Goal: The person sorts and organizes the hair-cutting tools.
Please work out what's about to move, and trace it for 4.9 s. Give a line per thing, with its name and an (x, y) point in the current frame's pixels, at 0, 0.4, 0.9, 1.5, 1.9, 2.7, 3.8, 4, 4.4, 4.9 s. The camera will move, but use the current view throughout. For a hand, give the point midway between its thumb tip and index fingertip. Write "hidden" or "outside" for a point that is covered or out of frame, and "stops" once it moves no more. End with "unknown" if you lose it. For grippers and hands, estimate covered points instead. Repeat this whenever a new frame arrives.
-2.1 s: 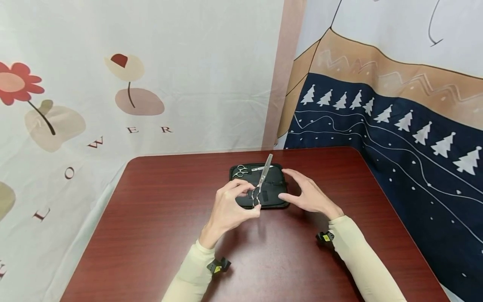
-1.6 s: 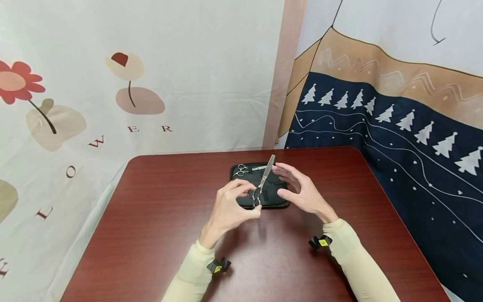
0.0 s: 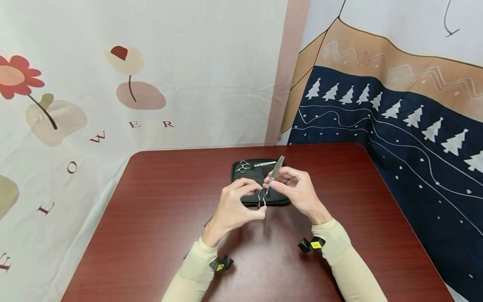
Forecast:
silver hair-cutting scissors: (270, 181) (271, 181) (273, 182) (274, 182) (273, 182) (275, 181) (273, 187) (273, 188) (271, 190) (271, 192)
left hand: (257, 200) (257, 200) (258, 197) (258, 191) (255, 190) (249, 186) (259, 191) (260, 191) (259, 193) (256, 189)
right hand: (263, 180) (263, 181) (265, 180) (267, 180) (267, 182) (270, 186) (273, 190) (272, 192) (270, 194) (270, 196)

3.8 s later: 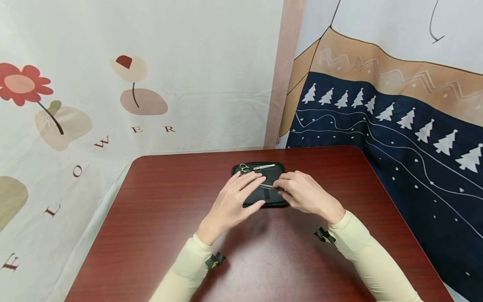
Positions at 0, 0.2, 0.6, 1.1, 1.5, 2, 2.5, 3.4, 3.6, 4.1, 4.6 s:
left hand: (257, 191) (259, 192) (258, 193) (255, 190) (255, 190) (253, 190) (249, 188) (242, 186) stops

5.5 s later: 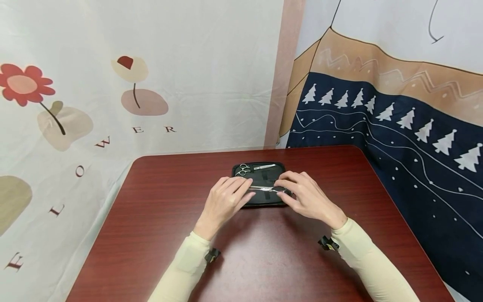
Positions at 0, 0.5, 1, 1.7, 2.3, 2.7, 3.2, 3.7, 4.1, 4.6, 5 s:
silver hair-cutting scissors: (269, 190) (270, 189) (272, 188) (287, 185) (290, 184) (291, 182) (293, 178) (290, 175) (289, 176) (288, 176) (285, 176)
left hand: (246, 187) (245, 187) (242, 189) (236, 192) (233, 196) stops
right hand: (270, 191) (272, 192) (277, 191) (288, 188) (291, 186) (291, 185) (293, 181) (292, 176) (291, 177) (289, 177) (285, 176)

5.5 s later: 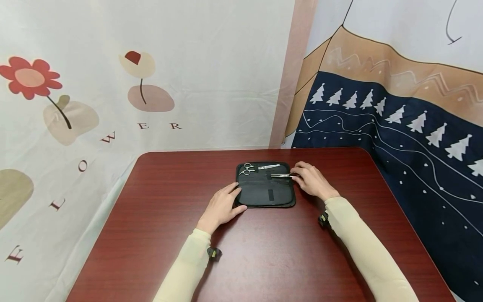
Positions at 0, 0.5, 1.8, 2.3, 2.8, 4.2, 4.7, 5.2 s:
silver hair-cutting scissors: (287, 175) (282, 175) (273, 176) (267, 176) stops
right hand: (286, 174) (281, 174) (273, 174) (265, 175) (263, 175) (279, 188) (283, 194) (284, 194)

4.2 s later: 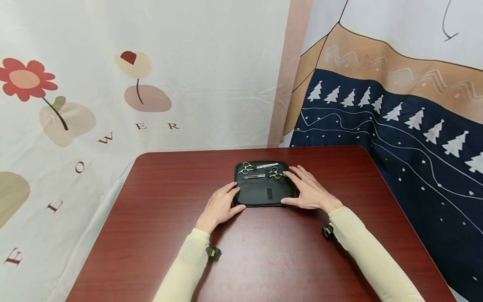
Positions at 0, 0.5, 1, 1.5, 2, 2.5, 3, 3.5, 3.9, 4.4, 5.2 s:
left hand: (235, 197) (235, 198) (235, 196) (235, 198) (235, 197) (228, 201) (212, 213) (204, 229) (199, 233) (194, 237) (187, 241)

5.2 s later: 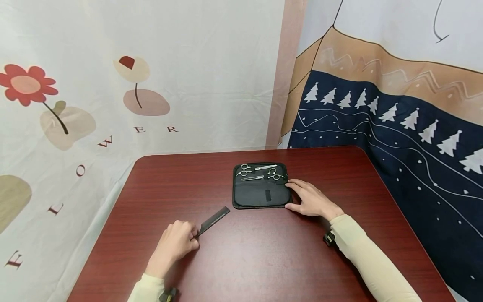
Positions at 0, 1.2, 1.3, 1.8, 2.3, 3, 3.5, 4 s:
black comb: (211, 221) (207, 210) (210, 208) (230, 197) (255, 193) (257, 192) (255, 192) (259, 195)
left hand: (186, 242) (182, 229) (186, 225) (203, 213) (224, 207) stops

